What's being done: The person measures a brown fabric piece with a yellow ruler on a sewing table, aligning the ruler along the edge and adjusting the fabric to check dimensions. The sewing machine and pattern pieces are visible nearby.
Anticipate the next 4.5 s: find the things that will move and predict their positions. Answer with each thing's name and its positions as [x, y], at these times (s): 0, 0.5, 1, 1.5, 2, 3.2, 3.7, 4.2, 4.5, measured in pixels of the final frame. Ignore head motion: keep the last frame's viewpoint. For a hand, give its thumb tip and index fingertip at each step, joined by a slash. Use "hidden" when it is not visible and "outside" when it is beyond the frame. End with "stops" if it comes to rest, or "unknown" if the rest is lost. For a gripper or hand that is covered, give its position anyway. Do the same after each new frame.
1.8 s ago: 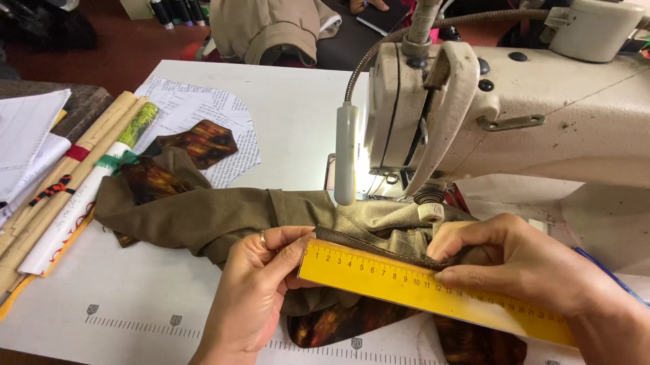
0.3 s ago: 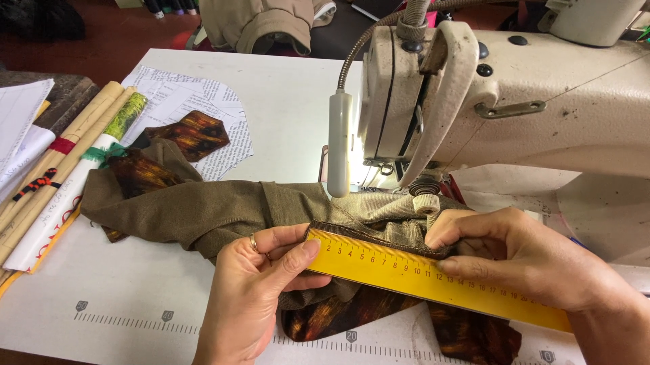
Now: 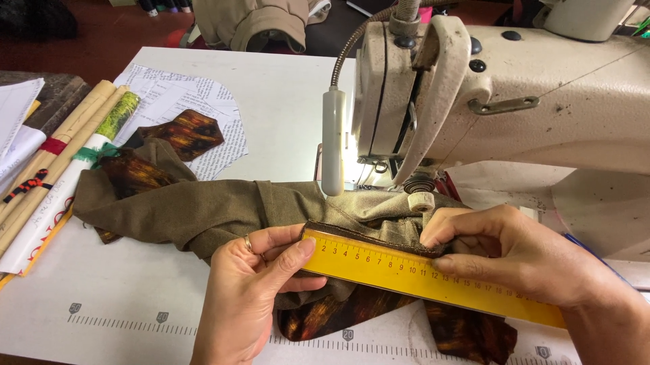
yellow ruler: [538, 309] [548, 310] [552, 308] [555, 310] [554, 310] stops
left hand: [308, 245]/[310, 233] [307, 244]/[310, 234] [304, 246]/[307, 233] [307, 245]/[310, 232] [311, 240]/[311, 239] [313, 241]/[312, 249] [313, 240]/[318, 246] stops
right hand: [436, 264]/[432, 264] [438, 267]/[433, 263] [432, 241]/[437, 253] [433, 247]/[435, 261] [436, 250]/[437, 265] [436, 247]/[441, 267] [436, 248]/[441, 267] [436, 253]/[441, 270] [437, 254]/[442, 269]

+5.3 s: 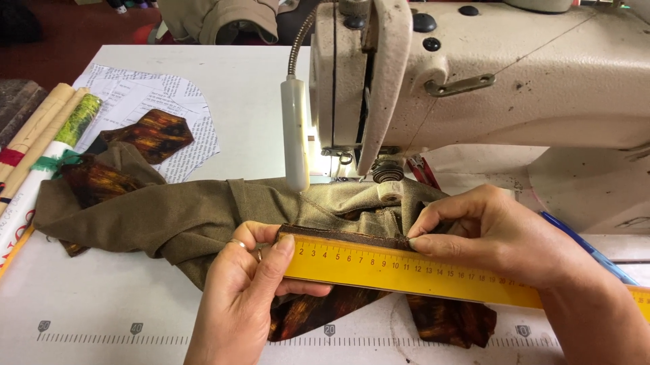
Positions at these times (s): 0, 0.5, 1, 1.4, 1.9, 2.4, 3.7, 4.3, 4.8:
yellow ruler: [526, 291] [534, 289] [535, 289] [534, 290] [534, 292] [531, 295] [508, 312] [499, 301] [498, 299]
olive-brown fabric garment: [243, 211] [247, 208] [248, 208] [247, 209] [247, 209] [246, 208] [251, 236] stops
left hand: [285, 239]/[301, 248] [284, 240]/[291, 243] [285, 240]/[287, 243] [282, 240]/[291, 243] [283, 242]/[294, 245] [324, 244]/[303, 218] [378, 297]/[375, 263] [372, 285]/[374, 266] [372, 281]/[375, 265]
right hand: [414, 245]/[415, 257] [414, 245]/[414, 257] [417, 244]/[417, 261] [417, 257]/[413, 254] [413, 266]/[409, 258] [408, 268]/[401, 264] [390, 287]/[382, 291] [390, 280]/[383, 286] [390, 278]/[385, 288]

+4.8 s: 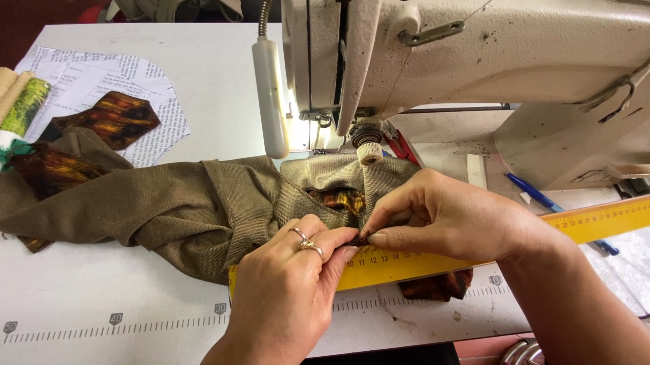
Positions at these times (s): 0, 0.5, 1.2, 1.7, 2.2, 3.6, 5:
yellow ruler: [470, 250] [469, 249] [468, 249] [467, 249] [466, 251] [470, 271] [476, 276]
left hand: [353, 246]/[354, 231] [349, 245]/[353, 233] [349, 261]/[357, 229] [350, 260]/[351, 239] [348, 259]/[348, 250] [346, 265]/[343, 259] [352, 272]/[349, 266]
right hand: [370, 243]/[365, 254] [368, 251]/[365, 256] [366, 251]/[362, 251] [367, 251]/[368, 252] [367, 253]/[369, 253] [404, 259]/[372, 227] [430, 253]/[434, 237]

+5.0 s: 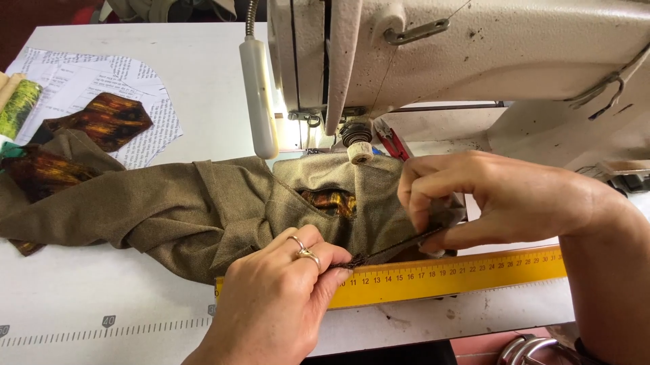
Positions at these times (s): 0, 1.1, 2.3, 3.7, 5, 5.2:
yellow ruler: [469, 272] [473, 269] [475, 267] [453, 251] [432, 249] [431, 247]
olive-brown fabric garment: [223, 210] [223, 211] [225, 209] [222, 204] [217, 198] [216, 197]
left hand: [347, 269]/[344, 264] [346, 268]/[343, 262] [342, 264]/[342, 258] [318, 249]/[317, 247] [296, 239]/[299, 235] [299, 243]/[294, 249]
right hand: [423, 249]/[427, 233] [437, 262]/[429, 238] [438, 225]/[419, 200] [435, 233]/[424, 231] [400, 249]/[401, 240] [397, 247]/[399, 241]

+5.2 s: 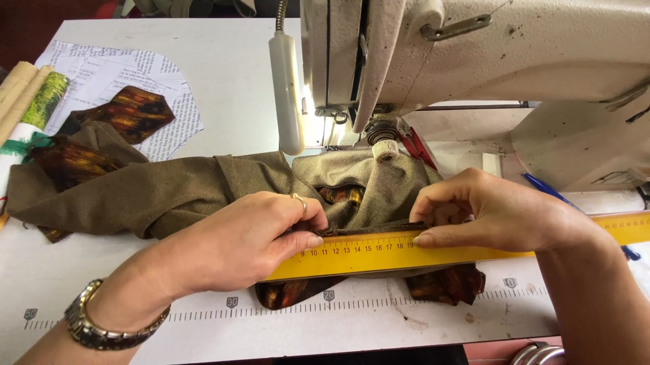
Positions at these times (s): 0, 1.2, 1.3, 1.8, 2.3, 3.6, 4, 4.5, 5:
left hand: [321, 239]/[315, 244] [324, 240]/[313, 255] [324, 240]/[315, 256] [327, 242]/[311, 256] [326, 241]/[312, 255] [323, 242]/[310, 251] [329, 252]/[318, 255] [328, 245]/[310, 252] [333, 243]/[315, 251]
right hand: [417, 246]/[419, 240] [418, 244]/[426, 242] [419, 243]/[424, 241] [417, 241]/[426, 239] [420, 241]/[426, 237] [418, 239]/[427, 239] [419, 239]/[427, 237] [420, 235]/[427, 234] [425, 215]/[424, 221]

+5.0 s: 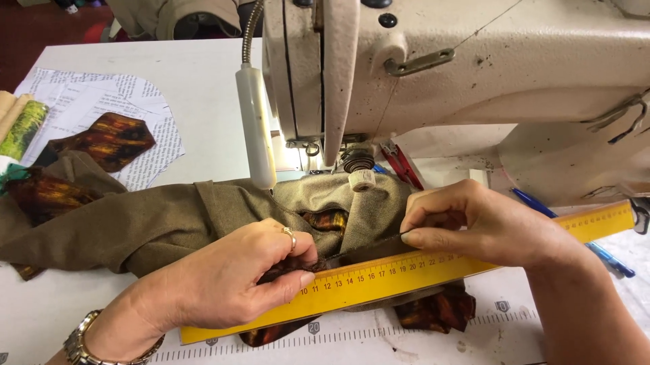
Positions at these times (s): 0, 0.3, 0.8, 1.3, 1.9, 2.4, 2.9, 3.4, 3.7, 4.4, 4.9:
yellow ruler: [436, 267] [437, 267] [440, 263] [439, 265] [444, 265] [441, 265] [445, 264] [450, 270] [452, 274] [446, 268] [444, 267]
left hand: [312, 277]/[294, 285] [314, 274]/[295, 282] [316, 270]/[296, 279] [316, 273]/[297, 278] [318, 273]/[301, 278] stops
right hand: [408, 242]/[409, 247] [411, 247]/[424, 259] [413, 240]/[451, 255] [416, 248]/[419, 256] [426, 236]/[417, 258] [425, 267]/[421, 264] [429, 265]/[420, 262] [427, 266]/[417, 264] [423, 272]/[420, 265] stops

